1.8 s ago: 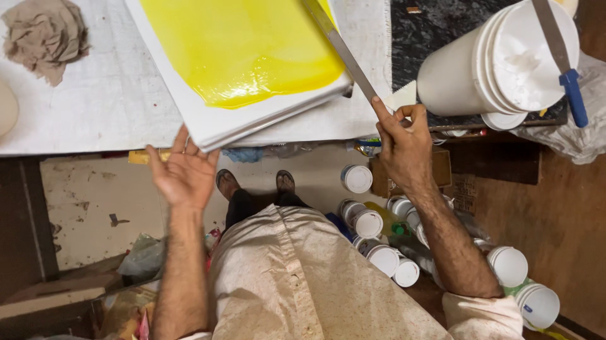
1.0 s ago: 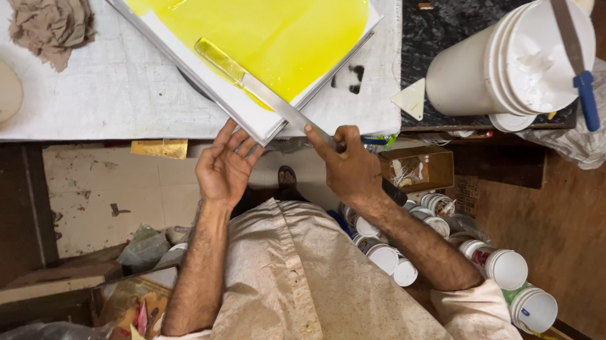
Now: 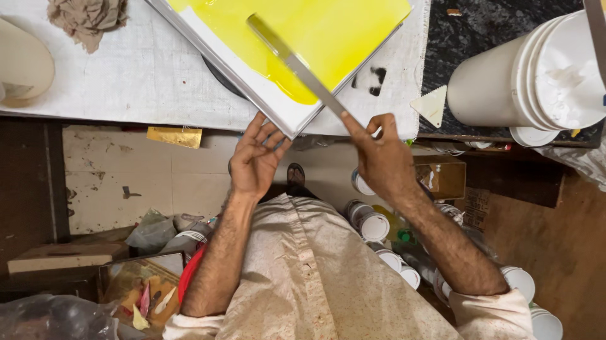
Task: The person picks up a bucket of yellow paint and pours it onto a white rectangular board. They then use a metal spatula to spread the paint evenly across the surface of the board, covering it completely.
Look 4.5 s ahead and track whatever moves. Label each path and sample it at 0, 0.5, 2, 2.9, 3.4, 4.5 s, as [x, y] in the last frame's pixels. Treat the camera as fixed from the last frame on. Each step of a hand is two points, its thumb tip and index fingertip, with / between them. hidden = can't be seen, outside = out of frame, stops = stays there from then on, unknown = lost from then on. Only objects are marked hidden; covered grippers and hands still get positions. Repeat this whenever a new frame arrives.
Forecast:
rectangular board with yellow-coated top: [279, 28] [254, 26] [263, 28] [260, 17] [248, 31] [285, 51]
long metal spatula with black handle: [333, 104] [398, 70] [291, 127] [342, 54] [345, 112] [320, 136]
left hand: [263, 148]/[268, 108] [291, 143]/[286, 107] [179, 126]/[230, 104] [228, 149]/[235, 111] [284, 160]/[279, 118] [233, 143]/[249, 111]
right hand: [359, 143]/[347, 115] [406, 119]/[402, 90] [326, 162]/[299, 138] [360, 95]/[348, 64] [364, 142]/[361, 117] [352, 172]/[335, 146]

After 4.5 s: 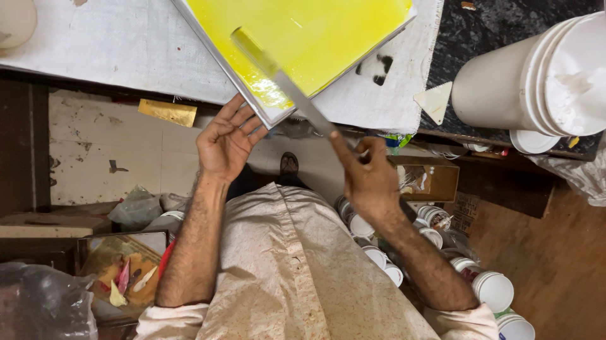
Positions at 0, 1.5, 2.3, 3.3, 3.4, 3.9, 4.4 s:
rectangular board with yellow-coated top: [294, 28] outside outside outside outside outside outside
long metal spatula with black handle: [320, 123] [348, 120] [34, 2] [221, 133] [261, 142] [458, 140] [526, 6]
small white bucket of yellow paint: [14, 21] [14, 21] outside outside stops
left hand: [230, 123]/[250, 91] [51, 114]/[65, 100] outside [53, 58]/[51, 43] [86, 72]/[112, 60] [290, 140]/[273, 89] [108, 81]/[190, 65]
right hand: [350, 162]/[335, 135] [373, 166]/[351, 149] [121, 57]/[56, 20] [236, 146]/[236, 158] [288, 174]/[276, 170] [449, 164]/[449, 137] [476, 87]/[508, 37]

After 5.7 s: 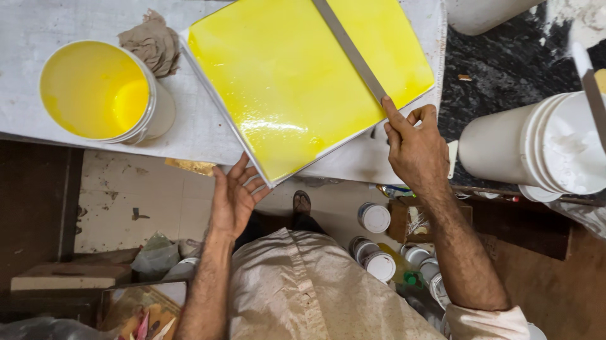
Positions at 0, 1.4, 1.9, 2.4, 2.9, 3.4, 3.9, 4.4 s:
rectangular board with yellow-coated top: [311, 76] [310, 79] [311, 81] [311, 75] [302, 81] [310, 87] [304, 85] [301, 86]
long metal spatula with black handle: [371, 83] [421, 81] [351, 102] [302, 155] [429, 115] [347, 127] [333, 172] [236, 154]
left hand: [214, 169]/[252, 153] [211, 166]/[249, 153] [215, 165]/[254, 150] [208, 163]/[252, 147] [192, 164]/[239, 147] [204, 163]/[250, 146] [202, 160]/[251, 143] [150, 160]/[181, 141]
right hand: [386, 129]/[383, 102] [430, 128]/[428, 103] [372, 147]/[366, 122] [347, 194]/[332, 172] [434, 162]/[436, 138] [372, 172]/[363, 147] [371, 220]/[358, 191] [260, 200]/[251, 161]

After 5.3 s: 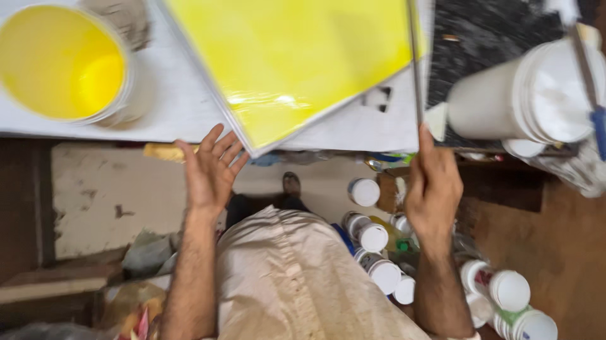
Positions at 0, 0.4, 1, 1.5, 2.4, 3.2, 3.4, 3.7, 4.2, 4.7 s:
rectangular board with yellow-coated top: [294, 47] [307, 55] [307, 74] [300, 71] [307, 79] [285, 52] stops
long metal spatula with black handle: [418, 94] [426, 92] [347, 111] [336, 125] [365, 119] [329, 186] [352, 143] [156, 94] [228, 162] [442, 171]
small white bucket of yellow paint: [71, 66] [71, 66] [71, 66] [71, 66] [71, 66] [71, 66] [71, 66] [76, 71] [101, 73] [97, 85]
left hand: [179, 144]/[224, 128] [183, 144]/[231, 127] [188, 143]/[238, 125] [176, 144]/[233, 126] [186, 144]/[237, 127] [181, 143]/[227, 126] [114, 150]/[130, 135] [73, 109]/[55, 96] [78, 98]/[67, 82] [204, 160]/[205, 151]
right hand: [418, 164]/[421, 130] [426, 141]/[432, 119] [369, 160]/[362, 134] [366, 176]/[361, 149] [380, 164]/[378, 139] [373, 225]/[356, 204] [386, 197]/[360, 180] [187, 150]/[164, 113] [267, 200]/[231, 168] [420, 211]/[430, 187]

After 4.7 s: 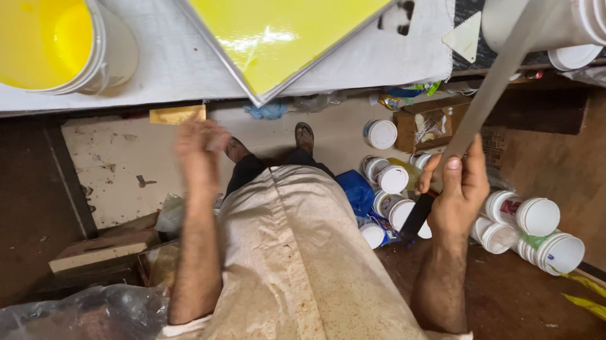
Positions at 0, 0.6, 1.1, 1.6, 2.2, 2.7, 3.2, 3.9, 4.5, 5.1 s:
rectangular board with yellow-coated top: [279, 33] [280, 33] [309, 10] outside stops
long metal spatula with black handle: [478, 109] [351, 133] [319, 150] [198, 170] [196, 132] [493, 66] [497, 72] stops
small white bucket of yellow paint: [59, 42] [59, 42] [59, 42] [59, 42] outside [101, 113] [323, 154] [423, 120] [402, 145] [410, 192]
round white bucket lid: [574, 56] [574, 56] [574, 56] [574, 56] [574, 56] [574, 56] [597, 53] [425, 143] [413, 154] [414, 201]
left hand: [198, 124]/[199, 113] [295, 124]/[272, 91] [293, 127]/[276, 90] [98, 130]/[53, 123] [34, 50]/[15, 40] [92, 162]/[72, 124] [298, 196]/[282, 165] [386, 140]/[377, 134] [375, 158]/[364, 145] [398, 188]/[387, 181]
right hand: [449, 160]/[462, 130] [356, 159]/[358, 139] [334, 169]/[326, 150] [263, 183]/[250, 151] [256, 162]/[215, 127] [453, 104]/[469, 77] [571, 66]/[556, 75] [444, 165]/[449, 152] [413, 160]/[426, 150] [418, 200]/[408, 195]

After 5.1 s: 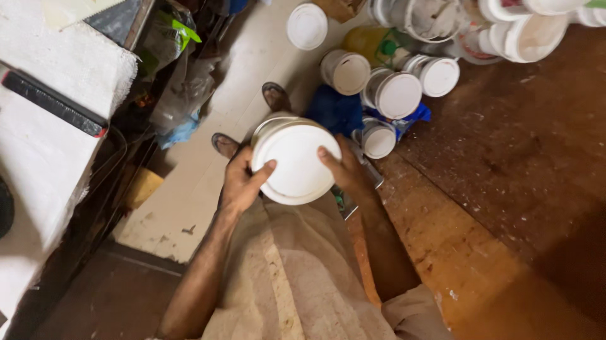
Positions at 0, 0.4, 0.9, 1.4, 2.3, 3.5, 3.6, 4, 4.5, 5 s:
small white bucket of yellow paint: [292, 154] [336, 100] [339, 22] [275, 27] hidden hidden hidden hidden hidden hidden
round white bucket lid: [296, 163] [344, 102] [345, 22] [281, 25] hidden hidden hidden hidden hidden hidden
white triangular scraper: [76, 9] [76, 9] [76, 9] [76, 9] outside outside outside outside outside hidden
left hand: [274, 161]/[267, 156] [289, 132]/[282, 121] [133, 247]/[124, 252] [65, 282]/[54, 288] outside outside outside outside outside outside
right hand: [319, 148]/[321, 140] [365, 98]/[359, 95] [343, 21]/[325, 30] [244, 60]/[243, 60] [22, 45]/[20, 43] [61, 46]/[67, 24] [60, 44]/[67, 20] [49, 37]/[45, 21] outside outside

